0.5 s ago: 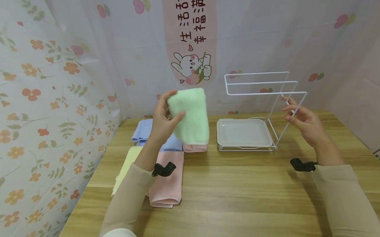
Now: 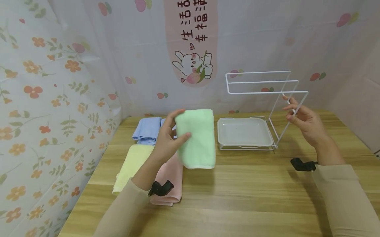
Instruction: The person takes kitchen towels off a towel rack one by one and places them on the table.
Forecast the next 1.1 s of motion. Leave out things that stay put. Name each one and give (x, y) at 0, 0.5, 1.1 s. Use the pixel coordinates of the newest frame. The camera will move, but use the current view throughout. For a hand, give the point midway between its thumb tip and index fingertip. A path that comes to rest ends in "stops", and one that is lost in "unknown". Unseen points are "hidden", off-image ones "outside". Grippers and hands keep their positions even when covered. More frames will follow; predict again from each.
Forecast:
light green towel: (197, 138) (205, 165) (198, 173)
left hand: (189, 121) (199, 148) (196, 155)

